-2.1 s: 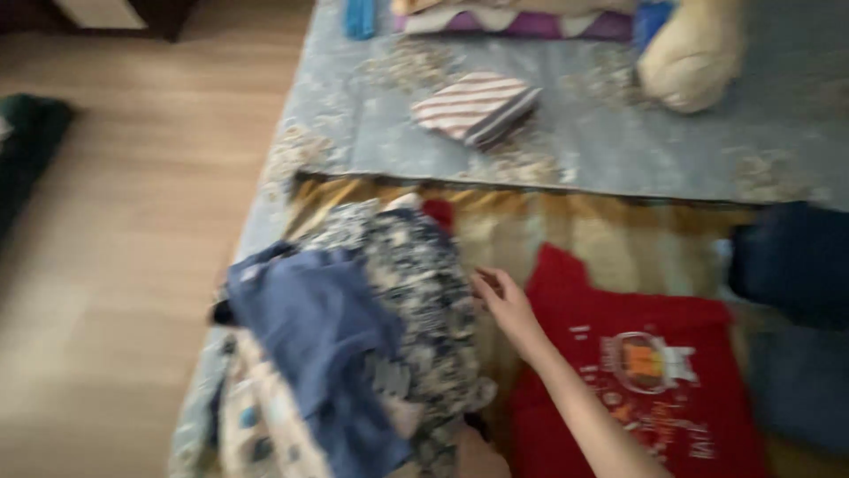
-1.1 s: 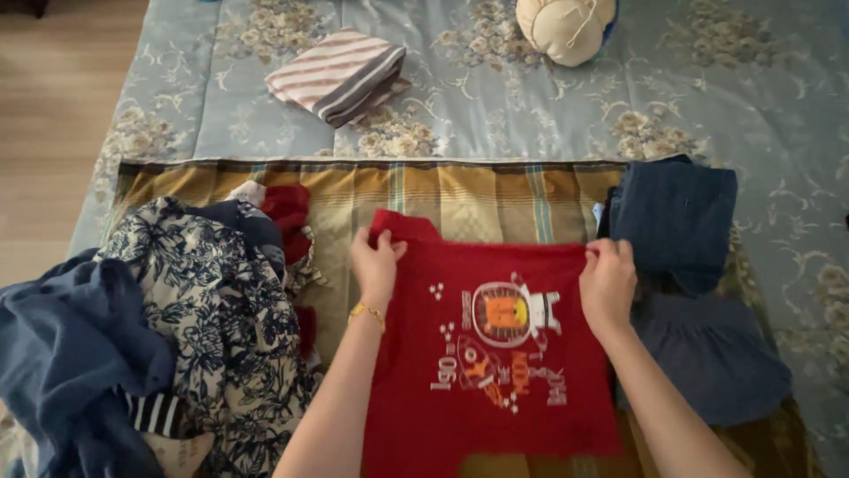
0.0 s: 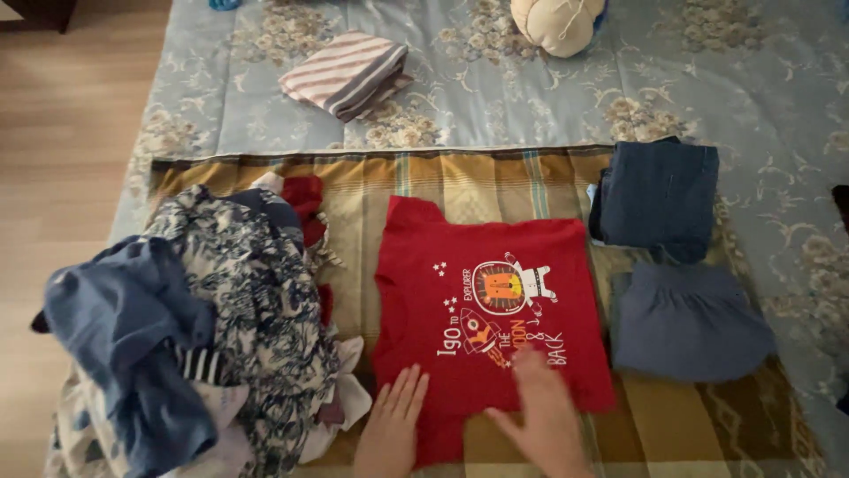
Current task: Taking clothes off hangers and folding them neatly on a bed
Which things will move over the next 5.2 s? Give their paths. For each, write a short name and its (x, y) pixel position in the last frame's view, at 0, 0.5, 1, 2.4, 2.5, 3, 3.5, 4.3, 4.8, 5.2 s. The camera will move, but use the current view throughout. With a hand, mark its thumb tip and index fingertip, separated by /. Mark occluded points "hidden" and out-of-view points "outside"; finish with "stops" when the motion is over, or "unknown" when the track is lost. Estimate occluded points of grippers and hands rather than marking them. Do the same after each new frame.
red printed T-shirt: (488, 319) (493, 315) (493, 287) (488, 299) (488, 299) (488, 299) (494, 305) (489, 325) stops
left hand: (415, 413)/(425, 374) (394, 423)/(419, 390) (404, 292)/(398, 304) (459, 352)/(455, 315) (470, 353)/(462, 313) (421, 302)/(412, 282) (410, 233)/(404, 229) (426, 333)/(435, 301) (431, 298)/(418, 269) (410, 317)/(362, 297)
right hand: (486, 407)/(511, 355) (599, 391)/(577, 361) (560, 318)/(579, 309) (504, 354)/(510, 320) (473, 370)/(476, 332) (564, 321)/(563, 293) (563, 251)/(558, 244) (536, 313)/(527, 292) (541, 309)/(565, 286) (548, 290)/(568, 264)

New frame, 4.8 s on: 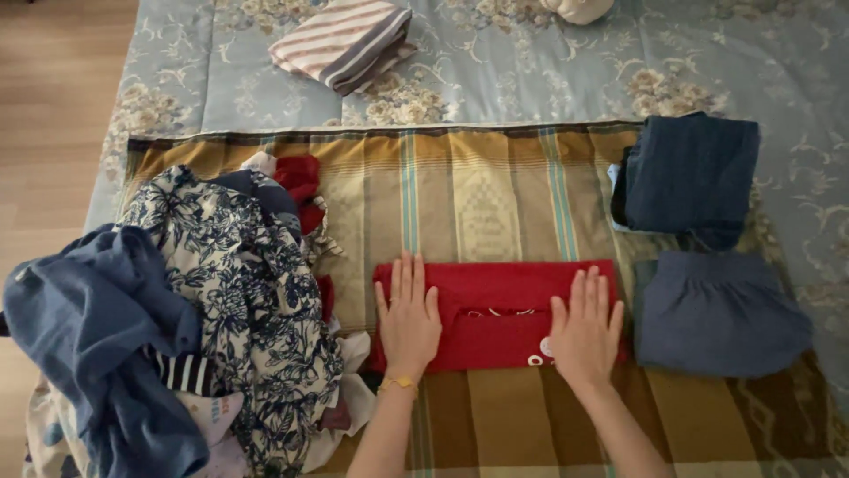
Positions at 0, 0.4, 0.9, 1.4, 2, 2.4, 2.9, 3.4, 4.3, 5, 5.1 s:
red printed T-shirt: (497, 315) (495, 317) (508, 315) (542, 313) (517, 297) (491, 304) (500, 300) (500, 301) (494, 304) (676, 172) (688, 167)
left hand: (434, 286)/(420, 255) (413, 306)/(360, 286) (444, 312)/(421, 286) (515, 294)/(516, 280) (484, 320)/(465, 316) (457, 351)/(447, 345) (455, 273)/(452, 272) (459, 333)/(457, 335) (477, 324)/(437, 303) (628, 194)/(601, 159) (646, 182)/(633, 139)
right hand: (553, 297)/(578, 272) (563, 277)/(585, 248) (516, 291)/(507, 269) (586, 322)/(587, 298) (549, 264)/(559, 229) (518, 317)/(514, 295) (552, 299)/(557, 294) (465, 305)/(456, 271) (518, 305)/(530, 293) (701, 187)/(734, 164) (707, 176)/(753, 143)

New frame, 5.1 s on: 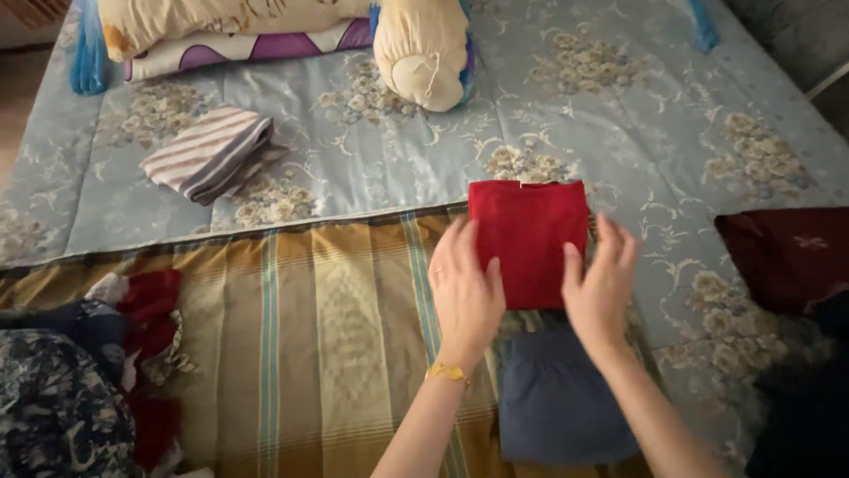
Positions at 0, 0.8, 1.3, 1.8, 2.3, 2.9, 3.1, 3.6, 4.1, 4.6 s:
red printed T-shirt: (528, 244) (507, 240) stops
blue T-shirt with small white logo: hidden hidden outside outside outside (173, 476) (242, 402) (316, 335) (349, 411) (375, 408)
left hand: (497, 261)/(474, 223) (497, 275)/(475, 239) outside outside outside outside outside outside/(172, 473) outside/(308, 445) (258, 359)/(250, 348)
right hand: (559, 246)/(590, 213) (535, 236)/(546, 201) (190, 428)/(172, 398) outside (337, 281)/(308, 245) (582, 306)/(601, 279) (521, 248)/(512, 228) (538, 428)/(510, 395) (371, 473)/(364, 438) (436, 328)/(459, 282)

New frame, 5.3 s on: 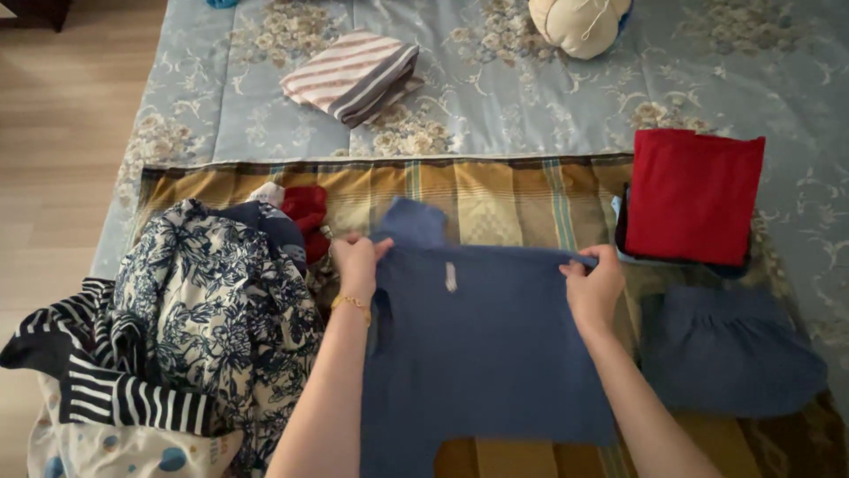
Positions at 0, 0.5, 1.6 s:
blue T-shirt with small white logo: (484, 343) (481, 340) (492, 318)
left hand: (371, 246)/(365, 240) (425, 355)/(407, 318) (375, 321)/(372, 319)
right hand: (570, 261)/(586, 253) (527, 374)/(558, 336) (599, 345)/(603, 332)

